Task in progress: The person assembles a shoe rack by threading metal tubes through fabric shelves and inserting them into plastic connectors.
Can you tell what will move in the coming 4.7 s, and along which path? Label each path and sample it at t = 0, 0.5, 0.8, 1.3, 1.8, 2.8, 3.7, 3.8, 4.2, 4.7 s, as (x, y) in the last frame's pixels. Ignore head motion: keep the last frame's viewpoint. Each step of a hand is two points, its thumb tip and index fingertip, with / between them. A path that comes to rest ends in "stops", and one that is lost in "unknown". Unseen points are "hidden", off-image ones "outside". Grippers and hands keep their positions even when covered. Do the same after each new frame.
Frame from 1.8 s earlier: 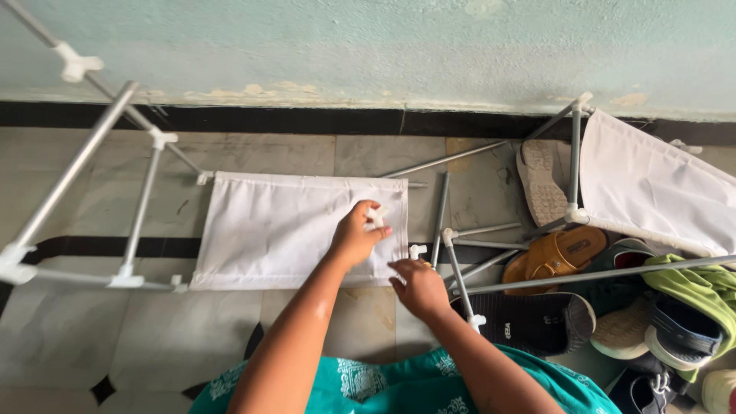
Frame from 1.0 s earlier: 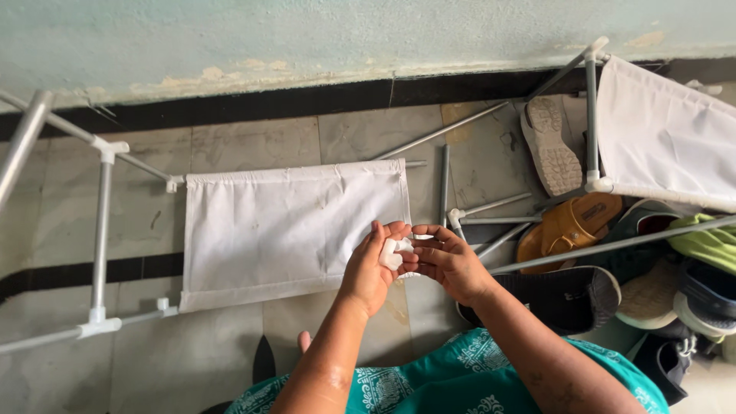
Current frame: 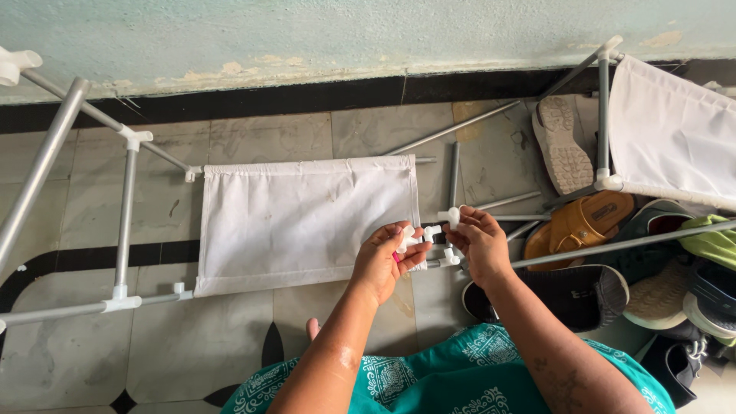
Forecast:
white plastic connector: (406, 239) (399, 233) (400, 237) (411, 235) (417, 238) (418, 237) (414, 236) (415, 237) (418, 238) (445, 213)
white plastic connector: (450, 216) (451, 219) (469, 212) (499, 245) stops
left hand: (399, 230)/(408, 226) (398, 245)/(401, 225) (402, 248)/(403, 224) (402, 239)/(404, 225) (408, 240)/(411, 230) (407, 236)/(411, 246) (416, 243)/(419, 247) (417, 243)/(418, 246) (412, 246)/(418, 251) (409, 260)/(401, 249)
right hand: (463, 224)/(462, 210) (469, 219)/(466, 209) (485, 208)/(485, 201) (434, 235)/(429, 226) (425, 254)/(422, 224) (419, 258)/(418, 222) (427, 241)/(419, 225) (426, 243)/(419, 226) (422, 247)/(418, 232) (449, 220)/(447, 210)

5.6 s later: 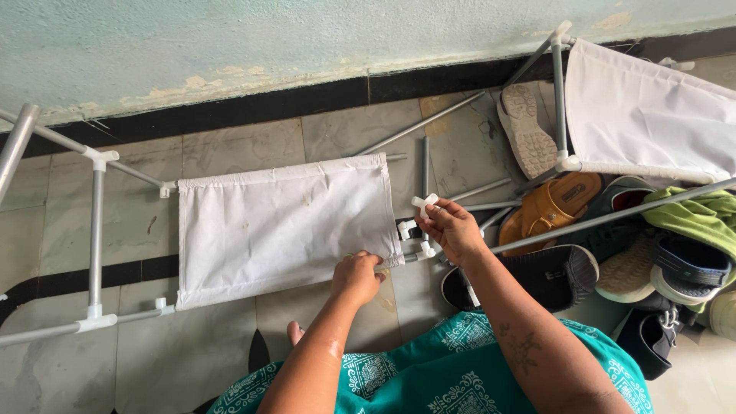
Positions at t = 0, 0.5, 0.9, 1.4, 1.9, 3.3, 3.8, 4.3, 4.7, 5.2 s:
white plastic connector: (424, 204) (422, 203) (423, 203) (424, 204) (425, 197) (427, 182) stops
right hand: (431, 207)/(428, 202) (430, 209)/(427, 200) (430, 209)/(428, 200) (431, 209)/(429, 201) (429, 201)/(429, 192) (434, 187)/(432, 183) (429, 189)/(430, 183) stops

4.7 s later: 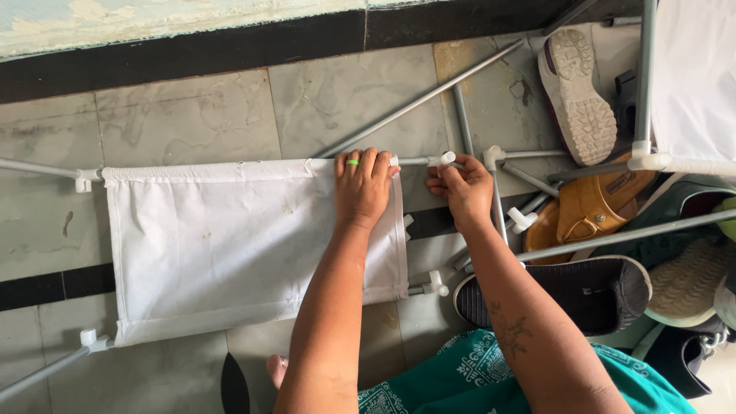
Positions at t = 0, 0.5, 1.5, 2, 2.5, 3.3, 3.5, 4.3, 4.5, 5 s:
white plastic connector: (443, 161) (441, 163) (433, 160) (430, 160) (429, 159) (426, 146) stops
short gray metal tube: (462, 124) (462, 124) (462, 124) (462, 124) (462, 124) (480, 140) (479, 146) (474, 187) (459, 191) (459, 191)
L-shaped metal tubes with connectors: (497, 205) (497, 205) (497, 205) (497, 205) (497, 205) (497, 205) (497, 205) (497, 205) (509, 197) (571, 130)
left hand: (400, 167)/(387, 159) (400, 168)/(387, 159) (398, 167)/(388, 162) (398, 167)/(388, 162) (396, 167)/(389, 162) (388, 157)/(385, 145) (383, 158)/(383, 143) (384, 157)/(385, 142) (382, 160)/(382, 144) (465, 189)/(458, 185)
right hand: (445, 166)/(444, 157) (443, 167)/(442, 158) (438, 166)/(438, 161) (434, 167)/(432, 160) (432, 167)/(430, 162) (484, 191)/(492, 183) (481, 194)/(492, 188) (488, 241)/(486, 228) (518, 210)/(520, 194) (585, 188)/(578, 162)

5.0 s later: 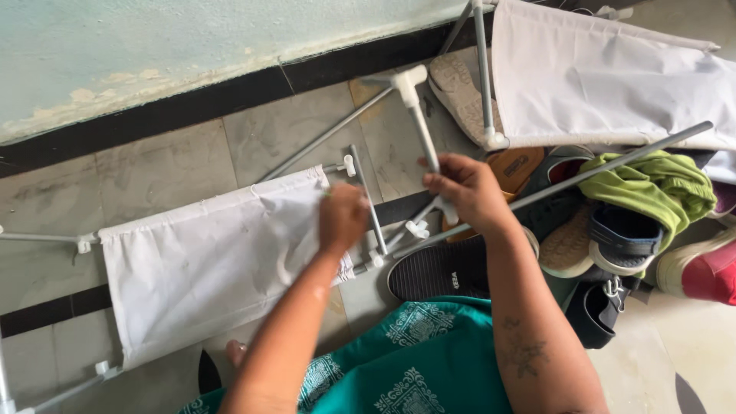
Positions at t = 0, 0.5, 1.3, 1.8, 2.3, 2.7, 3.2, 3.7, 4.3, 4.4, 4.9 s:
short gray metal tube: (368, 200) (355, 181) (388, 201) (420, 179) (396, 188) (376, 210) (383, 197) (379, 201) (363, 204) stops
short gray metal tube: (412, 223) (412, 223) (412, 223) (379, 181) (334, 180) (220, 238) stops
L-shaped metal tubes with connectors: (427, 143) (443, 124) (444, 159) stops
white plastic connector: (375, 260) (375, 260) (375, 260) (375, 260) (375, 260) (375, 260) (360, 269) (361, 272) (361, 275) stops
left hand: (366, 201)/(361, 199) (387, 219)/(386, 216) (371, 228)/(379, 220) (384, 214)/(377, 208) (353, 210)/(350, 211) (326, 259)/(316, 246) (373, 277)/(347, 275) (371, 278)/(350, 278) (371, 283)/(350, 277) (371, 285)/(351, 278) (371, 288)/(354, 263)
right hand: (426, 183)/(422, 165) (461, 158)/(467, 134) (393, 192)/(385, 196) (416, 184)/(424, 168) (395, 195)/(399, 183) (377, 211)/(374, 208) (371, 210)/(378, 206) (369, 213)/(376, 208) (356, 221)/(359, 210) stops

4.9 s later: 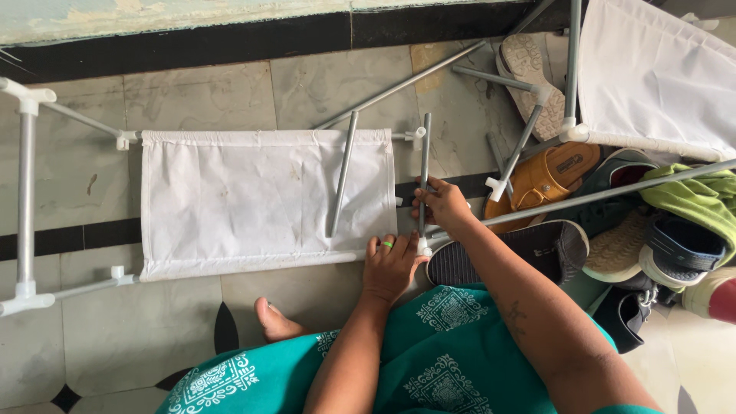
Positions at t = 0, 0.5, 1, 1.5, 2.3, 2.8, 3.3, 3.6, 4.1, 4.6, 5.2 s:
white plastic connector: (416, 137) (416, 137) (416, 137) (416, 137) (425, 99) stops
white fabric shelf with tube frame: (268, 202) (270, 192) (273, 189) (272, 181) (267, 189) (265, 187) stops
left hand: (427, 259)/(415, 230) (427, 259)/(418, 236) (429, 261)/(421, 238) (436, 248)/(424, 222) (422, 110)/(422, 97) (424, 102)/(420, 96) (423, 105)/(422, 86) (423, 116)/(427, 96) (426, 110)/(425, 93) (428, 89)/(418, 99) (425, 92)/(420, 98)
right hand: (417, 192)/(417, 181) (421, 193)/(420, 187) (423, 197)/(422, 193) (421, 192)/(430, 196) (422, 179)/(436, 154) (422, 180)/(437, 155) (423, 180)/(437, 154) (423, 179)/(438, 153) (424, 179)/(440, 154) (422, 176)/(437, 150) (420, 180)/(433, 154)

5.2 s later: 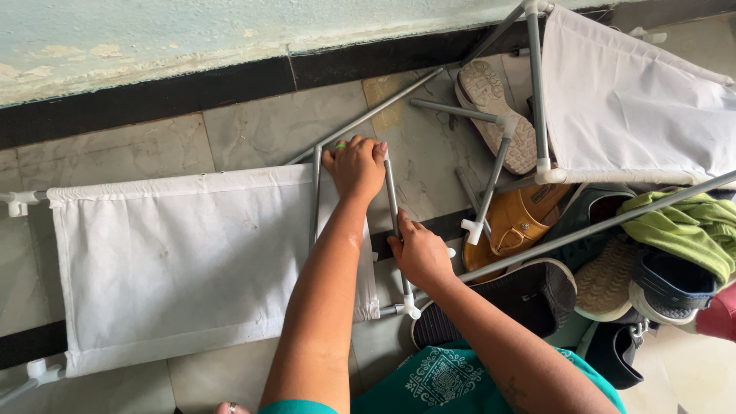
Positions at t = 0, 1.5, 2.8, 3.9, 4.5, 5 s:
white plastic connector: (383, 149) (386, 161) (383, 167) hidden (376, 169) (376, 169)
white fabric shelf with tube frame: (212, 268) (206, 254) (199, 259) (204, 262) (195, 272) (209, 263)
short gray metal tube: (396, 225) (401, 237) (400, 237) (394, 226) (377, 231) (388, 231)
white plastic connector: (409, 307) (420, 323) (424, 315) (400, 293) (386, 312) (392, 299)
left hand: (384, 143)/(379, 148) (386, 160)/(387, 154) (387, 153)/(380, 151) (383, 153)/(379, 152) (338, 239)/(322, 213) (365, 306)/(373, 278)
right hand: (391, 240)/(401, 209) (395, 240)/(400, 214) (394, 228)/(393, 212) (390, 223)/(396, 199) (353, 272)/(348, 247) (404, 275)/(415, 266)

